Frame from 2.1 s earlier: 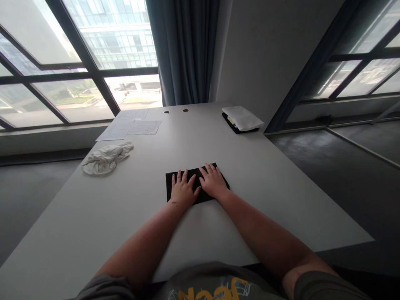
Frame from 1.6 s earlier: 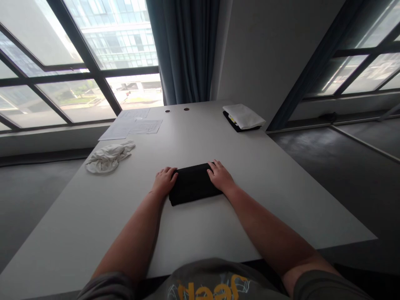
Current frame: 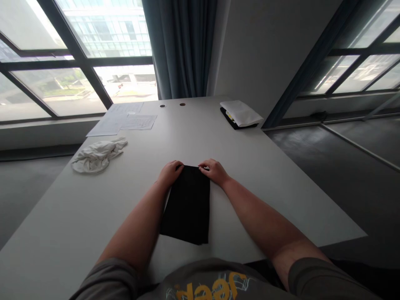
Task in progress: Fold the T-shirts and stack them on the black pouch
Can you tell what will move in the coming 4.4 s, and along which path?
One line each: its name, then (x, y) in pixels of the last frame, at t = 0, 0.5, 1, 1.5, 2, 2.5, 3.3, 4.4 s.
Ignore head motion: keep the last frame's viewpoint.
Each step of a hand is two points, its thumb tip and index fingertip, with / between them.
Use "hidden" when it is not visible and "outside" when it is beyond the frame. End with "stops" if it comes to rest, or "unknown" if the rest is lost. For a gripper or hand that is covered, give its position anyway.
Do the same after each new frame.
folded black T-shirt: (188, 203) (187, 203) (186, 203) (188, 186) (186, 173) (186, 170) (184, 162) (182, 161)
left hand: (183, 166)/(184, 167) (181, 166)/(183, 168) (180, 166)/(182, 169) (173, 158)/(172, 159) (183, 192)/(179, 192) (181, 196)/(181, 194) (192, 181)/(191, 179) (194, 181)/(196, 179)
right hand: (201, 168)/(198, 167) (200, 169)/(200, 170) (200, 167)/(200, 171) (197, 156)/(199, 156) (206, 194)/(206, 189) (208, 187)/(207, 191) (205, 182)/(204, 183) (204, 179)/(202, 183)

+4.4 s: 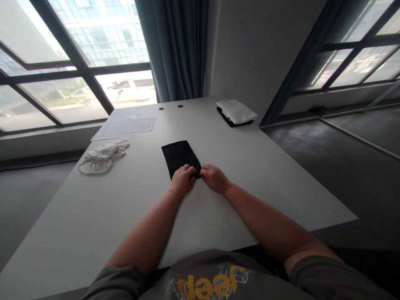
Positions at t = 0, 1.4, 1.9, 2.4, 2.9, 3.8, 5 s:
folded black T-shirt: (181, 158) (193, 180) (193, 187) (193, 185) (195, 187) (193, 200) (192, 190)
left hand: (193, 176)/(195, 175) (170, 178)/(174, 175) (174, 183)/(175, 174) (198, 190)/(195, 176) (174, 183)/(171, 174) (191, 183)/(190, 180) (182, 177)/(182, 173)
right hand: (202, 174)/(201, 178) (178, 207)/(173, 207) (192, 183)/(191, 171) (202, 176)/(201, 165) (208, 172)/(210, 163) (203, 179)/(204, 174) (207, 176)/(199, 163)

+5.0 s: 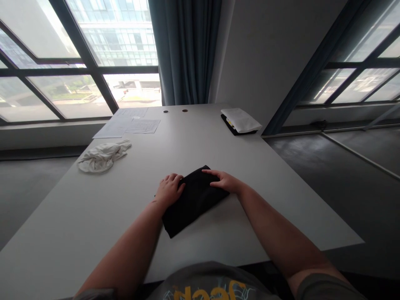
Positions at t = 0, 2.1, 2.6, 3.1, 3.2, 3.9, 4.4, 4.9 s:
folded black T-shirt: (193, 198) (244, 119) stops
loose white T-shirt: (102, 157) (102, 157) (102, 157) (102, 157) (102, 157) (102, 157) (102, 157) (115, 153)
left hand: (183, 183)/(183, 178) (173, 178)/(172, 175) (172, 178)/(172, 175) (172, 178)/(172, 175) (172, 178)/(171, 175) (172, 178)/(172, 175) (137, 159)/(132, 151) (128, 159)/(122, 156)
right hand: (209, 184)/(201, 170) (246, 131)/(251, 128) (260, 126)/(256, 125) (263, 128)/(259, 127) (263, 128)/(262, 126) (234, 141)/(237, 133) (216, 166)/(215, 158) (209, 183)/(206, 172)

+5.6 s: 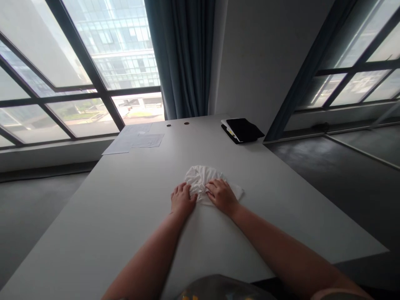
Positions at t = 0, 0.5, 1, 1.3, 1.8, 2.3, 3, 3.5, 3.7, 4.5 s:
loose white T-shirt: (205, 182) (202, 186) (198, 189) (197, 190) (202, 207) (200, 210) (193, 204) stops
left hand: (193, 193)/(189, 186) (176, 178)/(176, 180) (158, 177)/(157, 178) (177, 186)/(181, 178) (186, 198)/(190, 199) (191, 194)/(193, 190) (174, 182)/(177, 177) (173, 185)/(167, 186) (159, 185)/(158, 187) (183, 178)/(177, 171)
right hand: (208, 192)/(205, 186) (225, 175)/(223, 178) (242, 168)/(240, 168) (215, 185)/(211, 178) (212, 195)/(208, 196) (212, 189)/(212, 189) (214, 184)/(209, 177) (214, 184)/(216, 186) (224, 178)/(226, 182) (202, 178)/(203, 170)

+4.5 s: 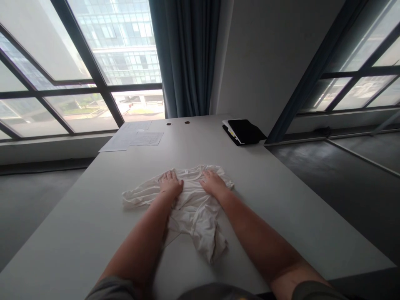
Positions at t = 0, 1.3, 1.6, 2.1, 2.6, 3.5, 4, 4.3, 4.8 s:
loose white T-shirt: (190, 205) (189, 201) (189, 201) (189, 201) (190, 199) (189, 199) (188, 198) (192, 198) (197, 196)
left hand: (182, 179)/(175, 172) (176, 173)/(171, 166) unknown
right hand: (201, 180)/(203, 172) (213, 182)/(216, 182) (220, 175)/(219, 176) (225, 173)/(227, 168) (244, 169)/(242, 169) (230, 174)/(227, 171) (236, 168)/(234, 164) (236, 167)/(236, 165) (235, 161)/(237, 158)

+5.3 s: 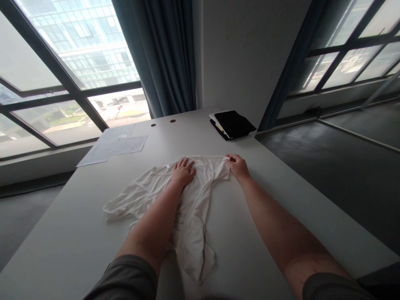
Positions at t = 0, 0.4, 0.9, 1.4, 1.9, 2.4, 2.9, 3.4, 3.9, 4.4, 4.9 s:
loose white T-shirt: (186, 203) (186, 203) (186, 203) (179, 206) (174, 210) (176, 201) (178, 193) (178, 192) (175, 194) stops
left hand: (195, 170)/(194, 162) (196, 171)/(194, 164) (193, 169)/(191, 161) (184, 174)/(180, 166) (155, 180)/(151, 172) (160, 169)/(153, 162) (160, 165)/(155, 159) (152, 165)/(148, 161) (124, 200)/(121, 192) (117, 194)/(119, 191) (116, 192)/(119, 189)
right hand: (227, 159)/(226, 155) (210, 171)/(208, 161) (212, 171)/(213, 163) (206, 164)/(207, 158) (185, 170)/(186, 161) (185, 163)/(188, 154) (187, 157)/(186, 153) (206, 162)/(209, 155) (206, 160)/(209, 155) (201, 165)/(200, 159) (199, 169)/(197, 165)

